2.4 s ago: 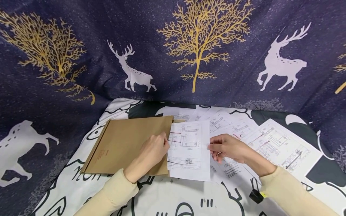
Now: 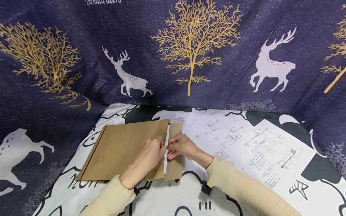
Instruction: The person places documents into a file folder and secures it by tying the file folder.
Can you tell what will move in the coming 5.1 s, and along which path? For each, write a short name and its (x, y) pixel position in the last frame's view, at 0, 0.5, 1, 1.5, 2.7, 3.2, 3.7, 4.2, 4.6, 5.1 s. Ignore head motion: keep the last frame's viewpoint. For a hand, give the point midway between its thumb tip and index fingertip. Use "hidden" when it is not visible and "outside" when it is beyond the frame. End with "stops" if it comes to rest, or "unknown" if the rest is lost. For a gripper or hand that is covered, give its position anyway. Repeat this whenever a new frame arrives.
right hand: (166, 149) (165, 149) (167, 149) (176, 148) (220, 155) (245, 153) (270, 145) (283, 134) stops

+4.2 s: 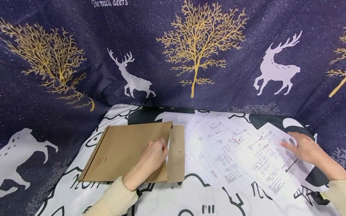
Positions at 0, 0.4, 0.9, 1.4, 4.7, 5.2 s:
white diagram sheet with long black and red lines: (273, 157) (273, 157) (273, 157) (273, 156) (267, 134) hidden
right hand: (287, 138) (288, 135) (285, 135) (284, 136) (302, 123) unknown

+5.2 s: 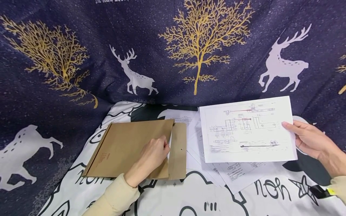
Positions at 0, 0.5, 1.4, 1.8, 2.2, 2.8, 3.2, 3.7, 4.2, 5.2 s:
white diagram sheet with long black and red lines: hidden hidden (216, 148) (210, 145) (206, 146) (207, 146) (208, 144) (202, 153) (193, 153) (185, 151)

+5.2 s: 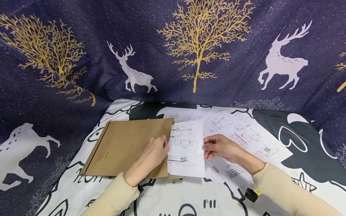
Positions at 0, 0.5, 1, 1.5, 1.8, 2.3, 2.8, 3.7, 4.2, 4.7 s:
white diagram sheet with long black and red lines: (184, 149) (181, 148) (177, 148) (174, 148) (172, 148) (169, 147) hidden hidden hidden hidden
right hand: (201, 149) (193, 149) (185, 149) (178, 149) (173, 149) (169, 150) (167, 150) (177, 149) (189, 148) (205, 149)

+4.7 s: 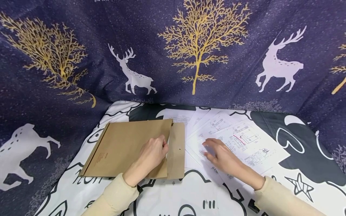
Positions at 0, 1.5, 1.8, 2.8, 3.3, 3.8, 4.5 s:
white diagram sheet with thick red mark: (242, 150) (242, 150) (242, 150) (242, 150) (242, 150) (243, 149) (248, 145)
right hand: (204, 149) (255, 136) (258, 132) (255, 132) (256, 131) (264, 132) (266, 132)

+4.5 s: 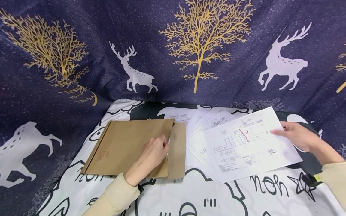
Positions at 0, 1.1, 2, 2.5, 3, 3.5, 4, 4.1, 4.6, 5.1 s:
white diagram sheet with thick red mark: (250, 144) (237, 126) (219, 143) (211, 139) (206, 140) (198, 150) (193, 153) (192, 153) (190, 152) (187, 150)
right hand: (268, 131) (266, 118) (242, 131) (235, 128) (230, 132) (224, 141) (219, 151) (218, 152) (212, 151) (204, 148)

